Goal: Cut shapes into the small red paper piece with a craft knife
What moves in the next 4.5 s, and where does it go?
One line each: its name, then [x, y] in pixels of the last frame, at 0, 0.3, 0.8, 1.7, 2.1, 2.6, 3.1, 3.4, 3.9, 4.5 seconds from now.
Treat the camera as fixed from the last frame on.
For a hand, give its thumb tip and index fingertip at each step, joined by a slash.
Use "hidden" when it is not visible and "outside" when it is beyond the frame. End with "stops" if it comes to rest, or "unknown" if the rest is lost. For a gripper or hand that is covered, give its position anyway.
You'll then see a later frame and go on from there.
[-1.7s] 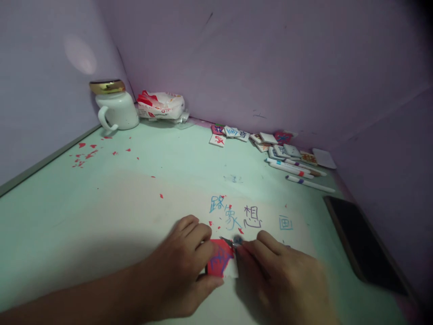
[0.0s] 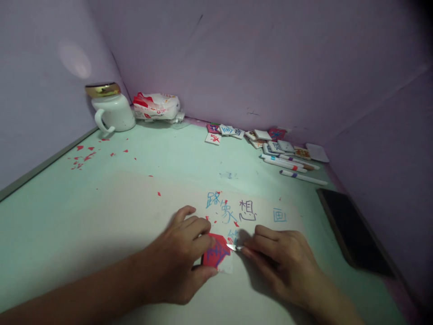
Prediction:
silver craft knife: [239, 248] [246, 255] [288, 251] [286, 251] [274, 246] [270, 251] [281, 261] [285, 269] [287, 263] [263, 264]
small red paper piece: [217, 253] [217, 254] [215, 249] [215, 249] [215, 249] [215, 250] [215, 249] [215, 249] [216, 249] [215, 244]
left hand: [210, 263]/[216, 253] [210, 262]/[219, 250] [209, 258]/[222, 241] [209, 259]/[220, 240] [211, 258]/[220, 241] [212, 257]/[217, 238] [215, 260]/[218, 238] [215, 260]/[218, 238] [212, 259]/[217, 239] [207, 252]/[216, 234]
right hand: [245, 250]/[251, 260] [252, 254]/[258, 265] [292, 243]/[279, 233] [252, 234]/[244, 242] [241, 234]/[236, 242] [237, 235]/[235, 248] [246, 243]/[243, 257] [248, 244]/[247, 262] [256, 245]/[255, 269] [269, 243]/[253, 235]

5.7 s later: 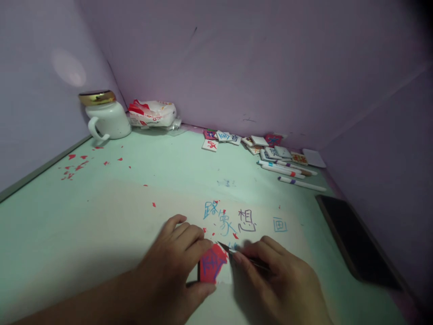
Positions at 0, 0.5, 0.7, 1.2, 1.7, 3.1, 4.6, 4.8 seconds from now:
silver craft knife: [249, 261] [246, 260] [243, 258] [249, 262] [241, 258] [237, 256] [240, 267] [239, 264]
left hand: [204, 278]/[216, 254] [205, 277]/[217, 253] [206, 278]/[216, 254] [209, 276]/[216, 251] [211, 277]/[215, 252] [212, 275]/[213, 252] [202, 267]/[211, 252] [202, 265]/[212, 250]
right hand: [239, 254]/[241, 260] [238, 253]/[242, 267] [240, 251]/[246, 269] [240, 256]/[242, 266] [241, 255]/[242, 267] [238, 258]/[240, 265] [238, 262]/[240, 278] [236, 260]/[240, 277]

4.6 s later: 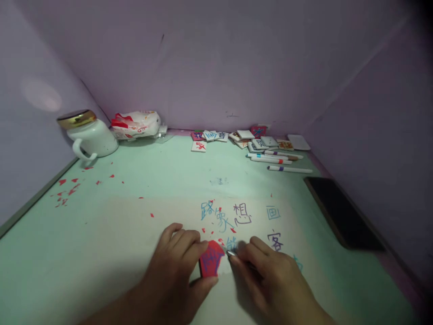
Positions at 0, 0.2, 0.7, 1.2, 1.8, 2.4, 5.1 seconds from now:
silver craft knife: [240, 261] [239, 258] [233, 251] [231, 246] [232, 247] [232, 248] [246, 255]
small red paper piece: [213, 259] [213, 258] [213, 258] [212, 260] [212, 260] [212, 260] [206, 269]
left hand: [205, 267]/[211, 252] [204, 265]/[212, 250] [203, 264]/[210, 246] [198, 266]/[212, 246] [198, 265]/[212, 245] [199, 265]/[212, 246] [191, 246]/[191, 217]
right hand: [238, 256]/[242, 270] [235, 255]/[241, 270] [229, 248]/[236, 264] [235, 247]/[236, 252] [233, 247]/[239, 260] [235, 247]/[241, 263] [218, 267]/[218, 264]

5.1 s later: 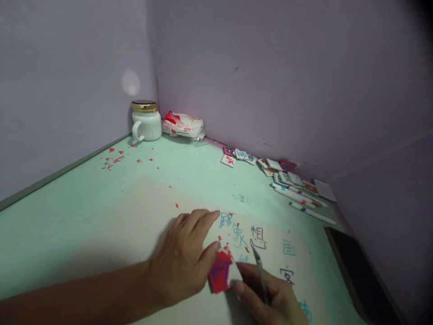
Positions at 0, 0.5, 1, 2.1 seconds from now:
silver craft knife: [261, 275] [255, 264] hidden [244, 275]
left hand: [214, 244]/[222, 218] [224, 297]/[221, 266] [224, 285]/[222, 260] [214, 279]/[224, 261]
right hand: [234, 274]/[227, 275] [259, 275]/[248, 261] unknown

